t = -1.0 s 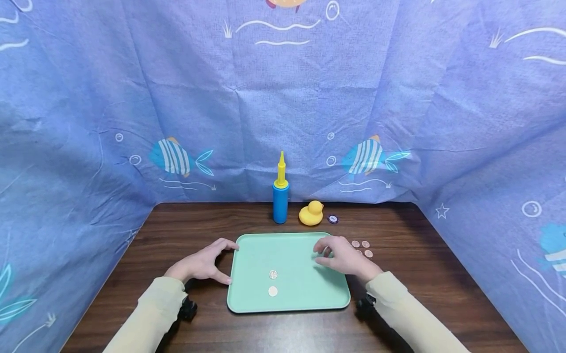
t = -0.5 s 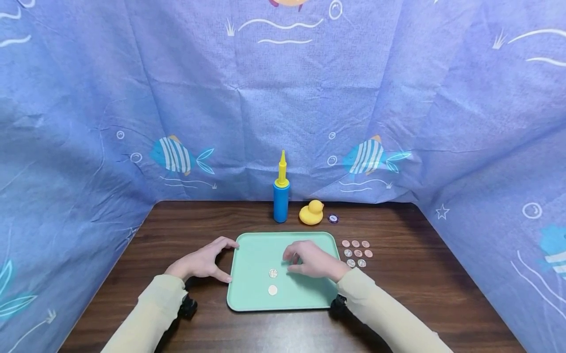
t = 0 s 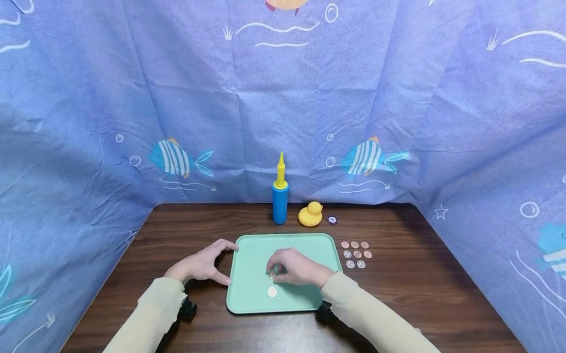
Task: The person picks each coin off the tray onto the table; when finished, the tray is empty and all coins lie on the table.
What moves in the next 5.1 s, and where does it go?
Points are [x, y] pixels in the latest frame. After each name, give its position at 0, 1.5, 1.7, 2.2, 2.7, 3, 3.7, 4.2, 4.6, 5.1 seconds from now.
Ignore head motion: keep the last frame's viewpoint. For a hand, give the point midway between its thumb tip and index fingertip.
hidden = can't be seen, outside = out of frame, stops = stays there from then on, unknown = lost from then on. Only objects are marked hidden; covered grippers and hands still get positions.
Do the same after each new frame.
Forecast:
silver coin: [272, 276] [272, 275] [274, 276] [282, 274] [294, 273] [306, 267] [335, 261] [354, 262] [362, 267] [372, 268]
right hand: [269, 279] [269, 280] [271, 280] [279, 278] [292, 276] [305, 270] [337, 263] [354, 265] [362, 269] [371, 271]

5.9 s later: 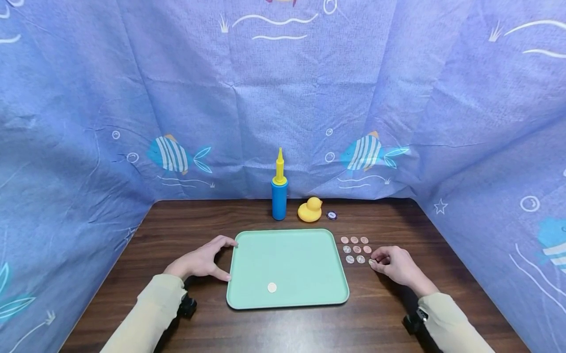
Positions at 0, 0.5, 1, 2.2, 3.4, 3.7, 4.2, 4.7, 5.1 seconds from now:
right hand: [373, 266] [373, 264] [372, 263] [330, 249] [269, 286] stops

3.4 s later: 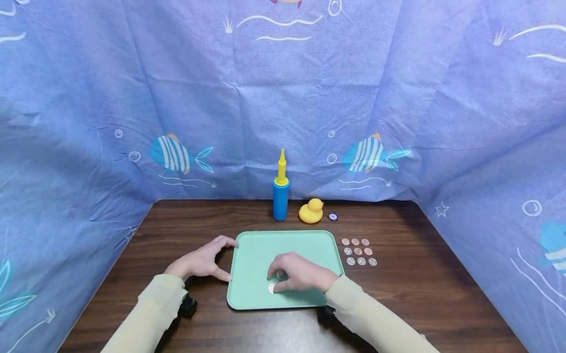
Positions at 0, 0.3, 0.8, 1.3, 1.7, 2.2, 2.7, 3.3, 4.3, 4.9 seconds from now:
silver coin: [272, 288] [272, 288] [271, 287] [270, 288] [270, 288] [271, 287] [273, 287] [278, 284] [313, 263] [345, 262]
right hand: [271, 287] [269, 289] [268, 289] [268, 289] [269, 289] [269, 290] [270, 291] [277, 287] [313, 266] [344, 266]

